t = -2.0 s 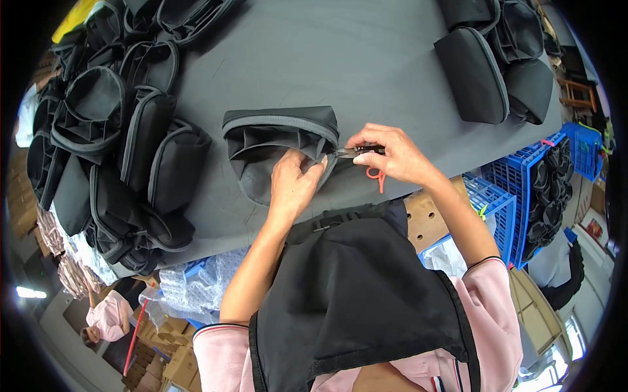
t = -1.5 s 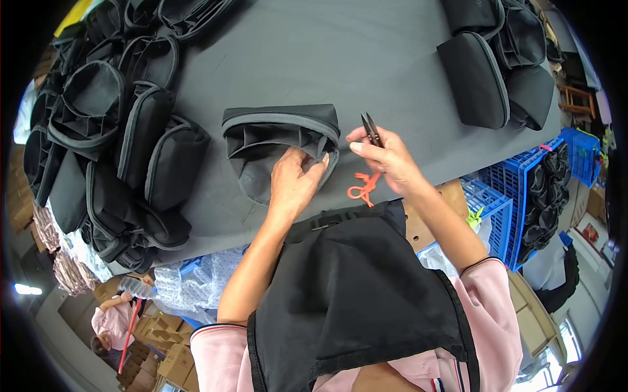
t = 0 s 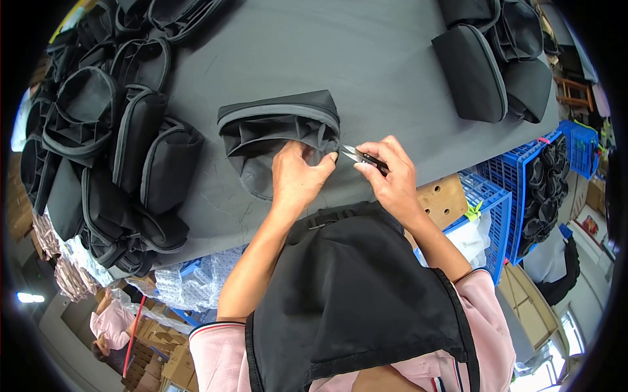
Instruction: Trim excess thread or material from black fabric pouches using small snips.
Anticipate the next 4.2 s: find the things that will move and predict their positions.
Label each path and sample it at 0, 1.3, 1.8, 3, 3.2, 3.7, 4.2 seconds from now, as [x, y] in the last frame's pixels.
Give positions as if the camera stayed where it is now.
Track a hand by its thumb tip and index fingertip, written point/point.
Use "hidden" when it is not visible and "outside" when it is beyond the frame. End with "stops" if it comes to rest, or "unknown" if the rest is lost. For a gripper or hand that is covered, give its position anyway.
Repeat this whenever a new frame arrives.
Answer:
black thread snips with orange cord: [365, 159] [361, 158] [362, 163] [342, 181] [339, 181] [331, 152] [351, 142]
black fabric pouch with grey zipper: [279, 139] [279, 138] [286, 143] [280, 152] [273, 149] [273, 136] [284, 164]
left hand: [332, 157]/[312, 150] [334, 154]/[316, 149] [333, 155]/[317, 159] [310, 206]/[299, 173] [303, 198]/[296, 170] [296, 170]/[295, 159] [339, 195]/[338, 180]
right hand: [359, 163]/[363, 151] [361, 165]/[364, 152] [358, 169]/[359, 155] [336, 184]/[329, 165] [329, 182]/[323, 164] [320, 159]/[316, 150] [333, 141]/[337, 145]

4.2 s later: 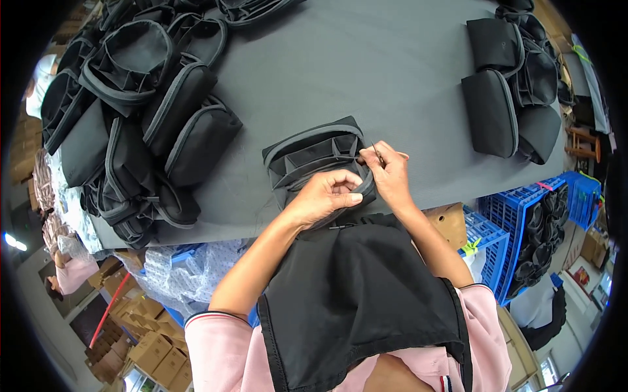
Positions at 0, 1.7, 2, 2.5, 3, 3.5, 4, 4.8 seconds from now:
black thread snips with orange cord: [379, 157] [388, 183] [373, 195] [366, 190] [368, 185] [392, 191] [394, 173] [383, 151]
black fabric pouch with grey zipper: [316, 165] [312, 174] [312, 172] [308, 179] [308, 177] [323, 165] [331, 160] [343, 172]
left hand: [362, 201]/[363, 188] [363, 194]/[346, 197] [338, 187]/[315, 201] [333, 194]/[307, 212] [333, 190]/[305, 208] [355, 135]/[359, 145] [363, 191]/[366, 183] [336, 154]/[339, 148]
right hand: [364, 153]/[365, 157] [384, 192]/[384, 182] [373, 200]/[373, 187] [361, 195]/[360, 182] [364, 192]/[364, 179] [372, 197]/[385, 179] [382, 179]/[393, 163] [397, 158]/[388, 142]

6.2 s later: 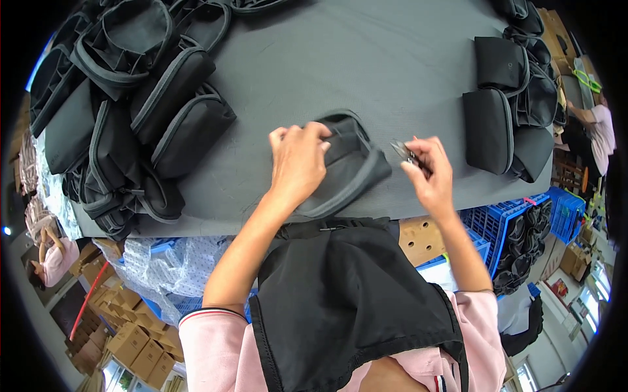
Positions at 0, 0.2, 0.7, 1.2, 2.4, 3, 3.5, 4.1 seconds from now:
black thread snips with orange cord: [410, 158] [387, 176] [391, 158] [397, 168] [382, 179] [377, 174] [379, 175] [378, 162]
black fabric pouch with grey zipper: [336, 165] [328, 159] [316, 151] [339, 146] [319, 169] [318, 168] [317, 162] [314, 159]
left hand: [323, 145]/[326, 136] [314, 144]/[321, 137] [341, 178]/[348, 160] [373, 166]/[367, 151] [361, 147]/[348, 150] [363, 147]/[349, 148] [366, 193]/[343, 168] [348, 166]/[340, 162]
right hand: [402, 167]/[406, 154] [374, 179]/[382, 166] [370, 158]/[377, 144] [390, 164]/[403, 152] [375, 182]/[380, 170] [380, 182]/[383, 169] [366, 177]/[371, 173] [363, 170]/[364, 166]

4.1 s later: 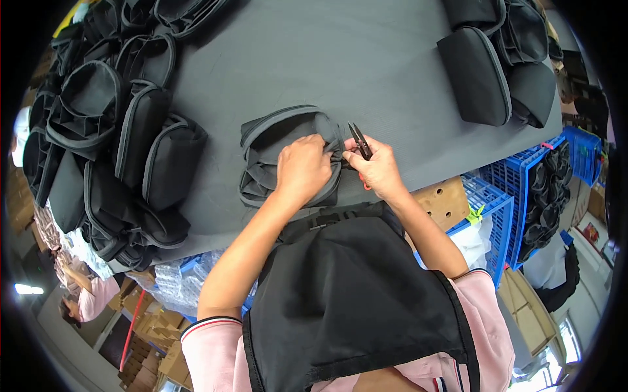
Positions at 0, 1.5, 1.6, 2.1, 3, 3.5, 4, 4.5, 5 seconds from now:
black thread snips with orange cord: [360, 142] [349, 129] [344, 132] [369, 130] [373, 169] [376, 185] [363, 188] [402, 173] [445, 142]
black fabric pouch with grey zipper: [291, 157] [297, 162] [296, 164] [295, 162] [308, 180] [308, 177] [309, 175] [313, 153] [102, 23]
left hand: [327, 155]/[318, 152] [336, 160]/[327, 154] [341, 165]/[327, 156] [344, 159]/[328, 147] [351, 183]/[334, 170] [330, 158]/[331, 150] [330, 157]/[330, 153] [285, 147]/[295, 141] [77, 64]/[69, 52]
right hand: [346, 155]/[346, 150] [329, 141]/[344, 126] [328, 143]/[342, 130] [357, 136]/[362, 121] [370, 172]/[372, 158] [372, 190]/[375, 174] [363, 193]/[364, 179] [388, 178]/[393, 162] [434, 130]/[427, 129]

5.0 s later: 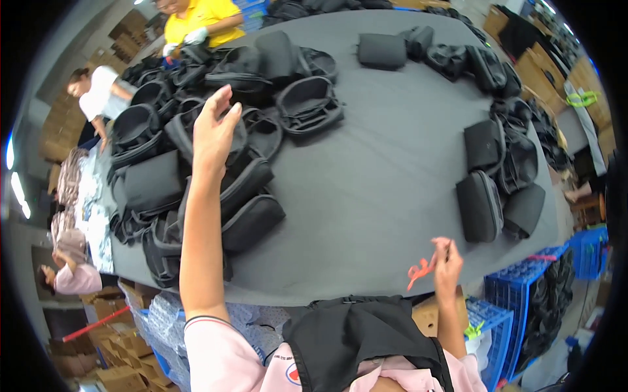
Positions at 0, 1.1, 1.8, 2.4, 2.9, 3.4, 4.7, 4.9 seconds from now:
black thread snips with orange cord: [447, 251] [431, 261] [387, 238] [372, 262] [387, 254] [388, 262] [377, 259] [383, 263]
black fabric pouch with grey zipper: [480, 207] [354, 253] [322, 231] [321, 246] [325, 248] [319, 246] stops
left hand: [240, 107]/[231, 89] [384, 247]/[376, 247] [337, 276]/[340, 257] [351, 255]/[345, 261] [368, 269]/[347, 268] [358, 264]/[348, 257] [361, 262]/[347, 261] [357, 252]/[343, 260]
right hand: [441, 243]/[437, 243] [415, 255]/[407, 255] [373, 240]/[371, 237] [360, 267]/[360, 266] [373, 258]/[372, 260] [382, 265]/[386, 254] [378, 263]/[379, 252] [380, 266]/[380, 256]

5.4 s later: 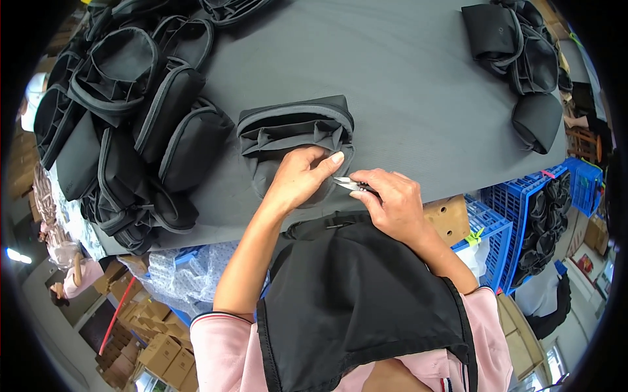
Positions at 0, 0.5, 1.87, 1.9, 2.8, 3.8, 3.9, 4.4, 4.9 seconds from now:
black thread snips with orange cord: [355, 185] [366, 166] [366, 203] [366, 203] [373, 192] [372, 192] [372, 191] [386, 158] [365, 128]
black fabric pouch with grey zipper: [296, 147] [304, 147] [309, 175] [308, 175] [313, 181] [317, 185] [317, 184] [337, 157] [305, 166]
left hand: [339, 156]/[328, 166] [341, 182]/[328, 156] [356, 212]/[349, 195] [356, 212]/[349, 195] [337, 210]/[343, 203] [333, 215]/[346, 203] [332, 217]/[345, 203] [304, 108]/[321, 108] [365, 169]/[338, 157]
right hand: [357, 191]/[357, 177] [351, 176]/[350, 161] [371, 206]/[372, 193] [371, 206]/[373, 194] [374, 198]/[371, 186] [367, 196]/[370, 184] [367, 195]/[370, 184] [366, 158]/[382, 146] [352, 139]/[353, 136]

